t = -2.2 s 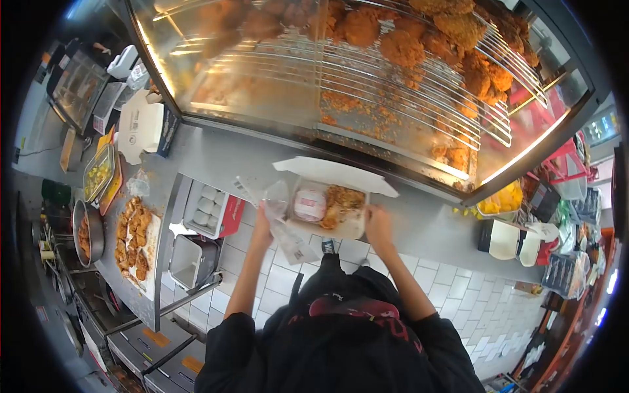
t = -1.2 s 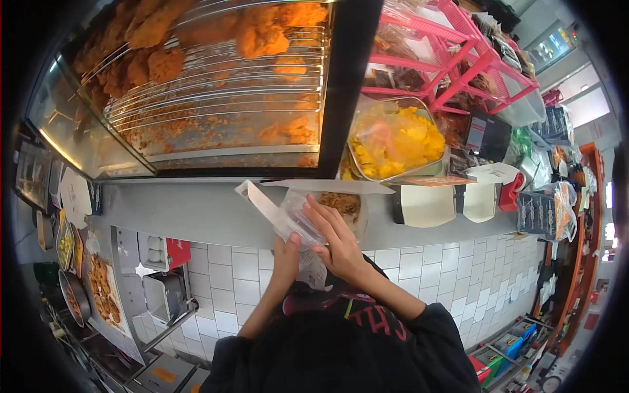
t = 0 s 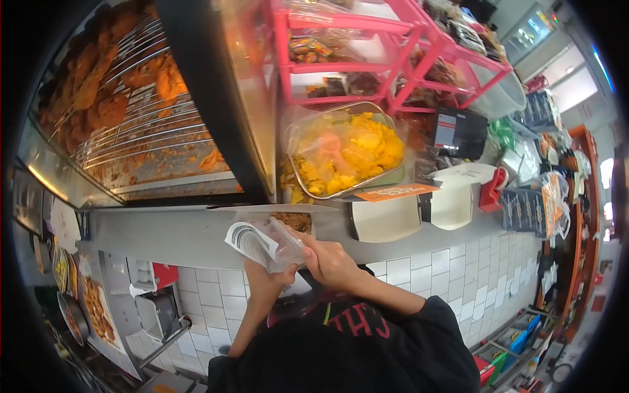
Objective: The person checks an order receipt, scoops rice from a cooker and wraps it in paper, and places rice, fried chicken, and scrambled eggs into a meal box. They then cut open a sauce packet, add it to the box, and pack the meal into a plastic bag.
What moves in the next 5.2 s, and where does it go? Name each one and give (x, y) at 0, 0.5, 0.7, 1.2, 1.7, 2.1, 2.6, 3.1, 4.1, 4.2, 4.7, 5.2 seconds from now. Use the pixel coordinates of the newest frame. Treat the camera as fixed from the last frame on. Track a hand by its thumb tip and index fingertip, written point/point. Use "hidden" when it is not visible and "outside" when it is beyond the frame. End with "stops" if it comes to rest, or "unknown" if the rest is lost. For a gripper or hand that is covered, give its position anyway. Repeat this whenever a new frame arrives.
long paper order receipt: (252, 244) (271, 257) (289, 267) (283, 239) (243, 256) (222, 281) (198, 314) (212, 298) (215, 269) (214, 269) (207, 274) (216, 271)
small clear plastic container: (281, 244) (310, 251) (319, 251) (316, 241) (252, 243) (215, 263) (173, 302) (188, 281) (198, 248) (197, 247) (193, 254) (198, 253)
clear plastic container lid: (286, 239) (305, 246) (323, 242) (330, 233) (335, 245) stops
clear plastic cover sheet: (337, 145) (337, 145) (337, 145) (337, 145) (337, 145) (329, 146) (98, 187) (144, 226) hidden hidden hidden hidden
pink plastic scoop: (331, 147) (331, 147) (331, 147) (331, 147) (331, 147) (331, 147) (331, 147) (331, 147) (384, 130) (383, 130) (371, 129) (342, 148)
left hand: (297, 264)/(273, 234) (320, 275)/(298, 242) (322, 274)/(302, 240) (325, 262)/(307, 235) (228, 256)/(247, 231) (192, 277)/(206, 249) (165, 319)/(167, 289) (177, 303)/(182, 270) (180, 263)/(192, 236) (180, 261)/(192, 235) (176, 269)/(186, 245) (184, 266)/(193, 243)
right hand: (299, 252)/(293, 225) (335, 247)/(332, 246) (349, 242)/(345, 242) (337, 249)/(340, 230) (353, 221)/(356, 206) (304, 137)/(298, 131) (120, 242)/(106, 227) (212, 254)/(217, 249) (394, 143)/(392, 135) (390, 141)/(389, 135) (372, 143)/(372, 140) (341, 152)/(347, 154)

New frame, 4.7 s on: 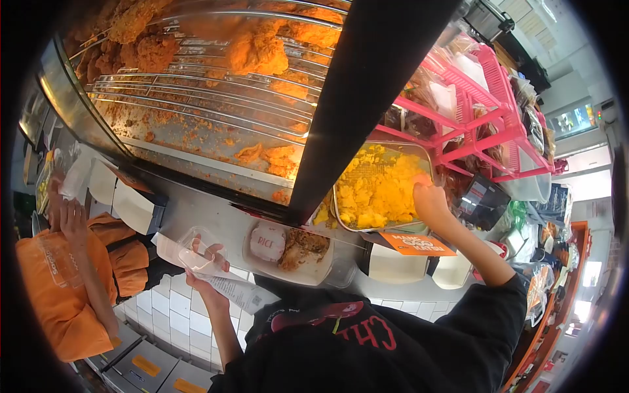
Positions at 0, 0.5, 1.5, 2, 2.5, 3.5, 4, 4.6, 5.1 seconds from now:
long paper order receipt: (214, 275) (223, 273) (276, 269) (286, 274) (259, 278) (213, 289) (215, 293) (217, 278) (228, 277)
small clear plastic container: (202, 250) (208, 248) (300, 258) (302, 271) (262, 255) (191, 263) (194, 263) (196, 241) (215, 239)
pink plastic scoop: (421, 182) (385, 186) (377, 234) (318, 255) (386, 181) (383, 179) (360, 175) (384, 220) (328, 247)
left hand: (181, 263)/(196, 235) (190, 259)/(204, 235) (265, 268)/(288, 239) (275, 266)/(309, 255) (231, 260)/(261, 246) (179, 278)/(193, 260) (179, 277)/(197, 259) (179, 255)/(201, 240) (192, 251)/(220, 238)
right hand: (416, 195)/(417, 192) (382, 190)/(387, 193) (396, 242)/(398, 263) (349, 295)/(339, 285) (399, 225)/(399, 224) (380, 189)/(379, 190) (366, 174)/(364, 180) (407, 238)/(400, 247) (339, 278)/(335, 272)

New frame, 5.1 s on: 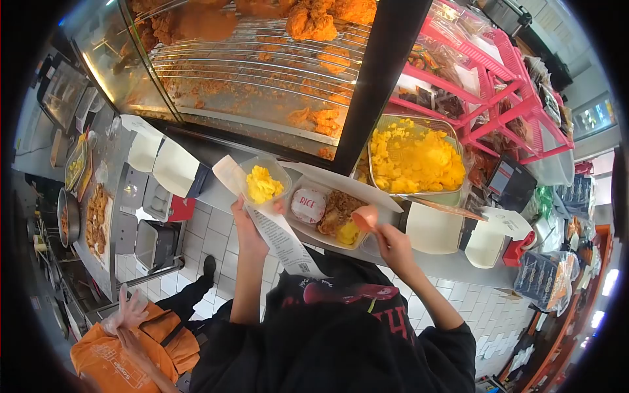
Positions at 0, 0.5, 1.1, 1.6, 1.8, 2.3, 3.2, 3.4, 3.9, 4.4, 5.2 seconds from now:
long paper order receipt: (270, 222) (309, 228) (374, 224) (351, 236) (323, 240) (306, 260) (394, 236) (399, 237) (387, 263) (398, 243) (391, 243)
small clear plastic container: (262, 183) (323, 198) (438, 229) (402, 250) (404, 254) (408, 253) (412, 253) (411, 254) (414, 264) (408, 275) (403, 268)
clear plastic container lid: (377, 243) (377, 243) (377, 243) (377, 243) (377, 243) (380, 245) (410, 250) (409, 251) (411, 262) (406, 272) (402, 266)
pink plastic scoop: (365, 218) (420, 148) (422, 134) stops
left hand: (238, 194)/(268, 183) (286, 207)/(321, 190) (377, 205)/(395, 205) (346, 218)/(367, 213) (320, 230)/(333, 222) (299, 243)/(319, 237) (405, 245)/(395, 235) (405, 252)/(396, 238) (406, 268)/(398, 261) (408, 255)/(400, 257) (405, 245)/(400, 251)
right hand: (377, 236)/(374, 230) (437, 178)/(442, 164) (426, 256)/(445, 204) (396, 263)/(412, 237) (399, 267)/(417, 242) (371, 263)/(382, 232) (405, 268)/(425, 253) (410, 264)/(427, 253) (428, 258)/(413, 257) (431, 272)/(409, 269) (422, 271)/(405, 268)

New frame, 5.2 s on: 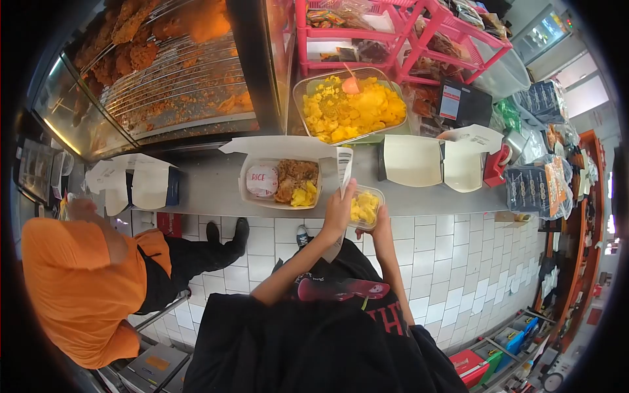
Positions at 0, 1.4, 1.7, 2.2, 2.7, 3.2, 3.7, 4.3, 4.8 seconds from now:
long paper order receipt: (342, 187) (340, 197) (340, 188) (348, 126) (374, 117) (361, 119) (326, 127) (315, 112) (333, 108)
small clear plastic container: (364, 207) hidden hidden (364, 166) stops
clear plastic container lid: (364, 206) hidden hidden (364, 166) stops
left hand: (354, 183)/(357, 193) (330, 160)/(361, 167) (327, 156)/(365, 163) (331, 107)/(359, 108) (344, 92)/(378, 91) (344, 90)/(366, 89) (307, 119)/(338, 115) (275, 108)/(327, 89) (298, 102)/(336, 90)
right hand: (383, 203)/(366, 207) (349, 237)/(341, 234) (346, 232)/(342, 229) (410, 237)/(408, 233) (410, 179)/(399, 174) (396, 184)/(386, 189) (401, 132)/(398, 130) (522, 59)/(518, 59) (517, 58)/(515, 60)

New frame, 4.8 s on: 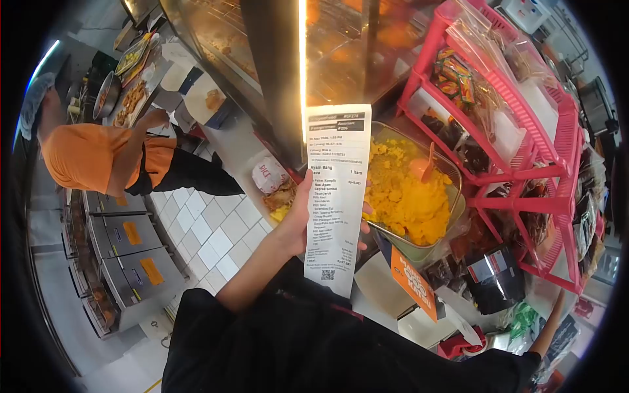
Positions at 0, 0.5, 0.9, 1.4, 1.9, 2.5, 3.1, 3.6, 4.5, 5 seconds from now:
open cardboard meal box with rice and chicken: (274, 187) (274, 187) (274, 187) (284, 192) (275, 200) (288, 204) (271, 208) (238, 220) (224, 285) (237, 306)
long paper order receipt: (336, 200) (274, 197) (223, 152) (262, 142) (243, 181) (252, 189) (236, 197) (208, 212) (199, 288) (205, 285)
small clear plastic container: (346, 250) (346, 250) (341, 249) (334, 247) (323, 246) (332, 249) (330, 248) (316, 241) (291, 295) (299, 354)
clear plastic container lid: (347, 249) (347, 249) (341, 247) (335, 246) (325, 244) (333, 247) (331, 247) (317, 240) (291, 293) (300, 354)
green sauce packet: hidden (547, 371) (287, 217) (297, 208) (297, 208) (297, 208) (297, 208) (258, 224) (236, 280) (247, 307)
left hand: (309, 165)/(365, 182) (241, 179)/(293, 194) (232, 158)/(234, 151) (260, 161)/(262, 156) (246, 175)/(256, 169) (254, 184)/(264, 178) (236, 187)/(251, 185) (207, 201)/(223, 202) (194, 283)/(208, 276) (204, 287)/(220, 286)

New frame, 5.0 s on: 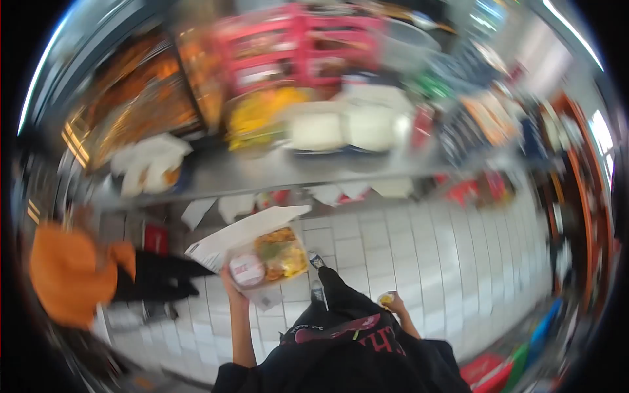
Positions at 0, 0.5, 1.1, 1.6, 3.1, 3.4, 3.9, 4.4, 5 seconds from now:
open cardboard meal box with rice and chicken: (265, 257) (409, 253) (497, 221) (509, 155) (494, 141) stops
long paper order receipt: (226, 267) (390, 266) (494, 227) (512, 166) (488, 141) (487, 141) (486, 145) (494, 138) (488, 141)
small clear plastic container: (387, 300) (403, 366) (467, 301) (530, 188) (512, 148) stops
clear plastic container lid: (387, 299) (429, 301) (467, 300) (530, 187) (512, 148) stops
green sauce packet: (274, 253) (417, 257) (500, 224) (512, 159) hidden hidden hidden hidden hidden
orange sauce packet: hidden hidden hidden (537, 103) (520, 94) (519, 94) (518, 101) stops
left hand: (227, 266)/(239, 257) (390, 241)/(398, 240) (497, 201)/(495, 206) (505, 142)/(503, 145) (491, 141)/(486, 145) (491, 141)/(485, 146) (490, 145)/(484, 151) (496, 138)/(490, 142) (492, 141)/(485, 146)
right hand: (380, 305)/(390, 292) (398, 363)/(406, 360) (467, 298)/(471, 296) (530, 188)/(533, 187) (521, 91)/(520, 92) (520, 91)/(520, 94) (519, 101)/(520, 101) (518, 110)/(517, 109) (516, 116)/(513, 113)

